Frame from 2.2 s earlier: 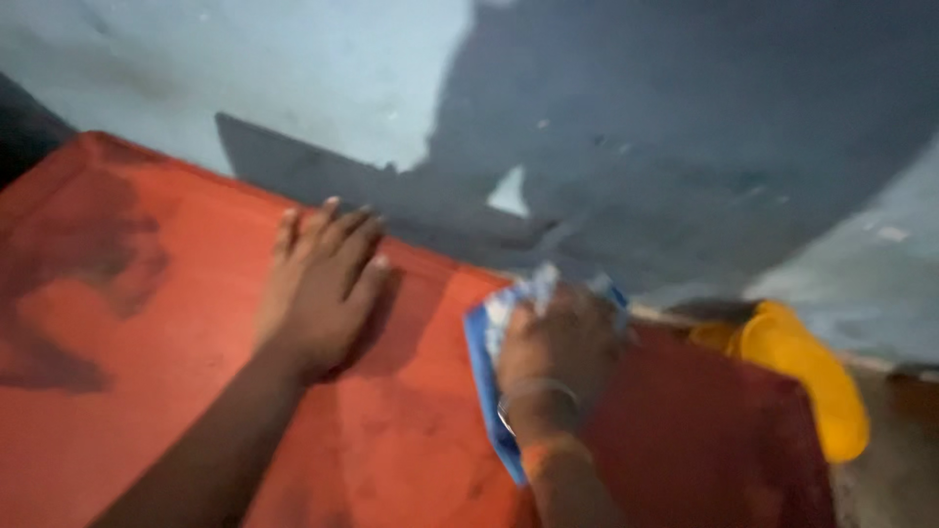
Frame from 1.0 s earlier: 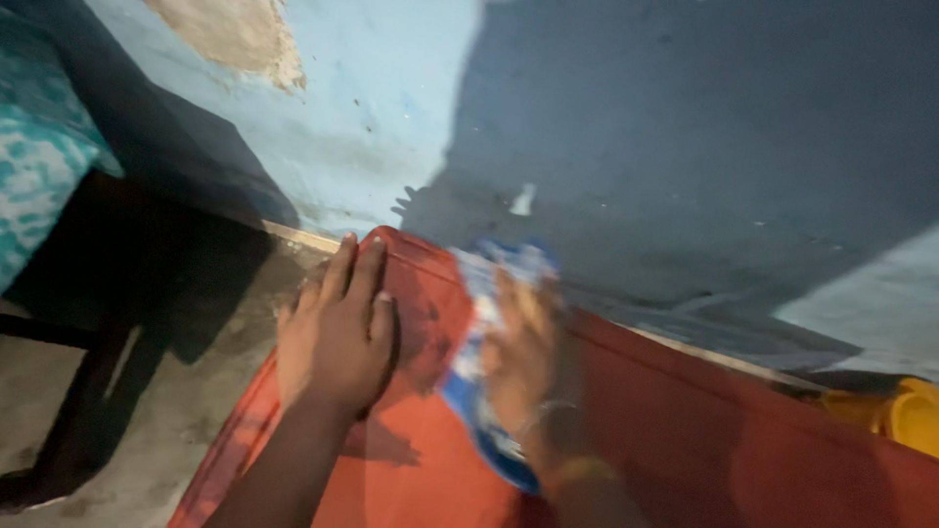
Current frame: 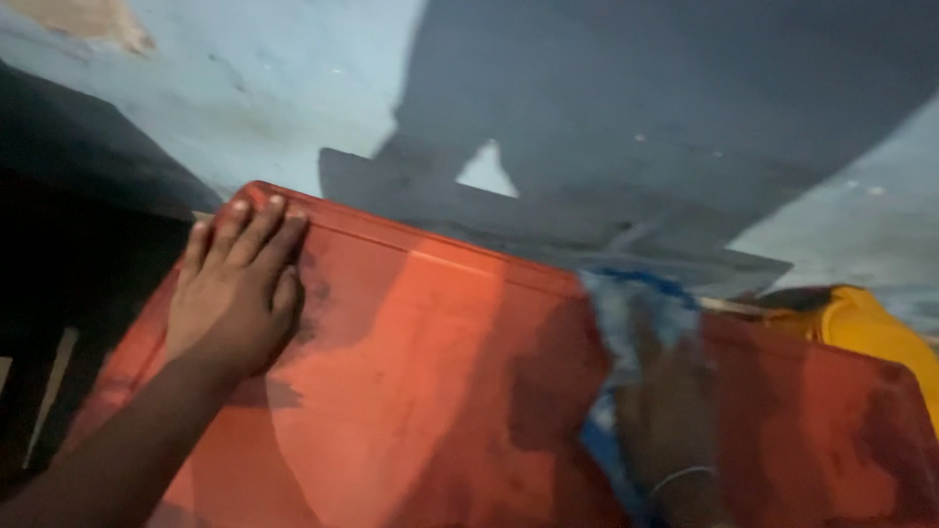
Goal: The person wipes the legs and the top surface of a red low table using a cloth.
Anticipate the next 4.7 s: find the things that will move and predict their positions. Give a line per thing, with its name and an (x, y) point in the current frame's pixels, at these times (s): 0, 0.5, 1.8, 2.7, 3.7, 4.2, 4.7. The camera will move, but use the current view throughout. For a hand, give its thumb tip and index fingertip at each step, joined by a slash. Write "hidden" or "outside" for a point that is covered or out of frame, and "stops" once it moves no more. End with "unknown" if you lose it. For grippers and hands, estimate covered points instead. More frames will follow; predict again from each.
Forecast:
blue and white checked cloth: (638, 374) (681, 423) (785, 409) (784, 452) (786, 408) outside outside
left hand: (290, 270)/(290, 210) (702, 364)/(681, 304) (716, 378)/(697, 325) (727, 407)/(699, 355) (763, 464)/(726, 408) outside/(712, 475) outside
right hand: (624, 372)/(647, 303) (656, 434)/(667, 364) (796, 342)/(792, 363) (782, 478)/(772, 415) (792, 422)/(778, 363) outside outside/(782, 486)

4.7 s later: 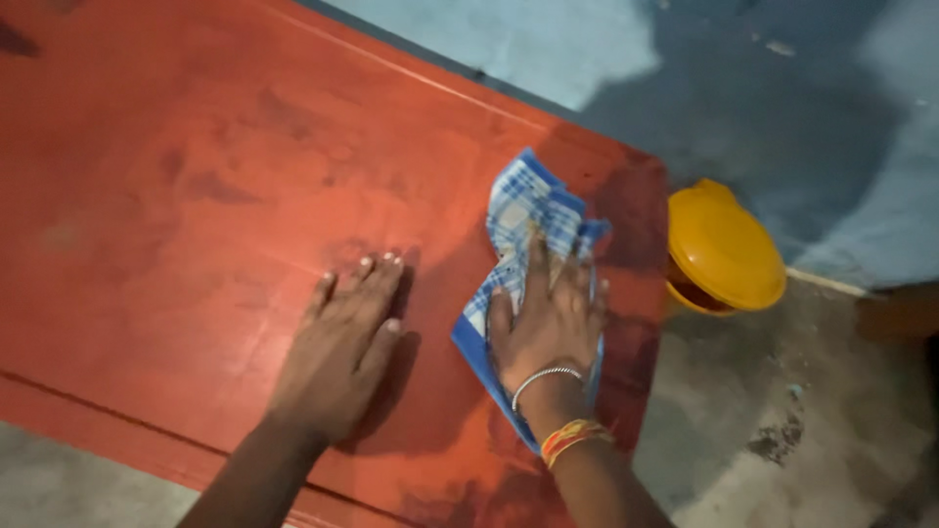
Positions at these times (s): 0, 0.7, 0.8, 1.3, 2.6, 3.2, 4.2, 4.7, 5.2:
blue and white checked cloth: (528, 286) (396, 361) (505, 361) (522, 413) (599, 421) (540, 441) (503, 477) (553, 493) (515, 471)
left hand: (392, 325)/(391, 261) (315, 338)/(304, 273) (338, 340)/(312, 272) (500, 389)/(477, 326) (522, 460)/(498, 397) (470, 476)/(449, 420) (458, 516)/(470, 473) (550, 492)/(547, 478) (467, 483)/(463, 469)
right hand: (495, 287)/(545, 228) (382, 403)/(394, 324) (468, 368)/(498, 297) (503, 453)/(515, 376) (552, 452)/(582, 380) (498, 481)/(519, 406) outside/(506, 514) (584, 512)/(595, 459) (525, 467)/(521, 451)

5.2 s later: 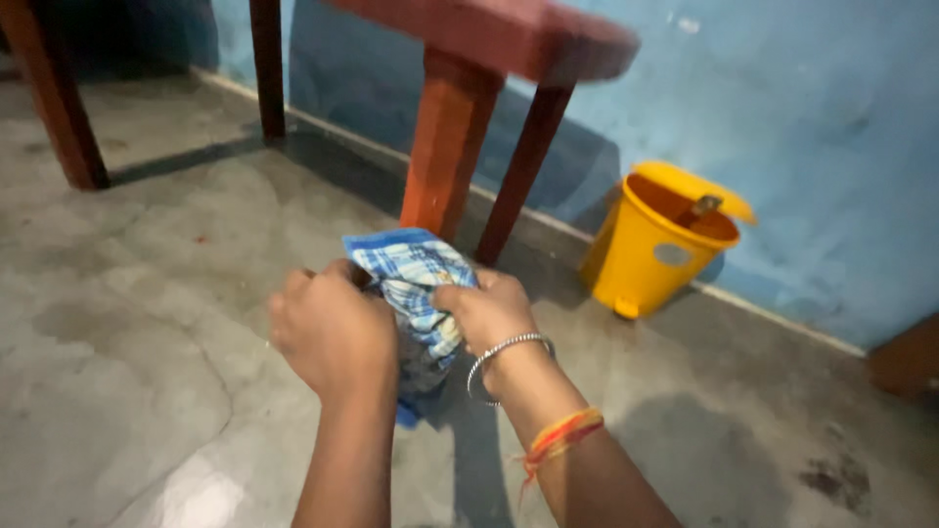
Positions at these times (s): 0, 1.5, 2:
blue and white checked cloth: (421, 305) (424, 176) (434, 179)
left hand: (352, 292)/(352, 272) (402, 123)/(373, 109) (379, 75)/(390, 65)
right hand: (436, 296)/(434, 293) (475, 186)/(493, 186) (508, 145)/(531, 128)

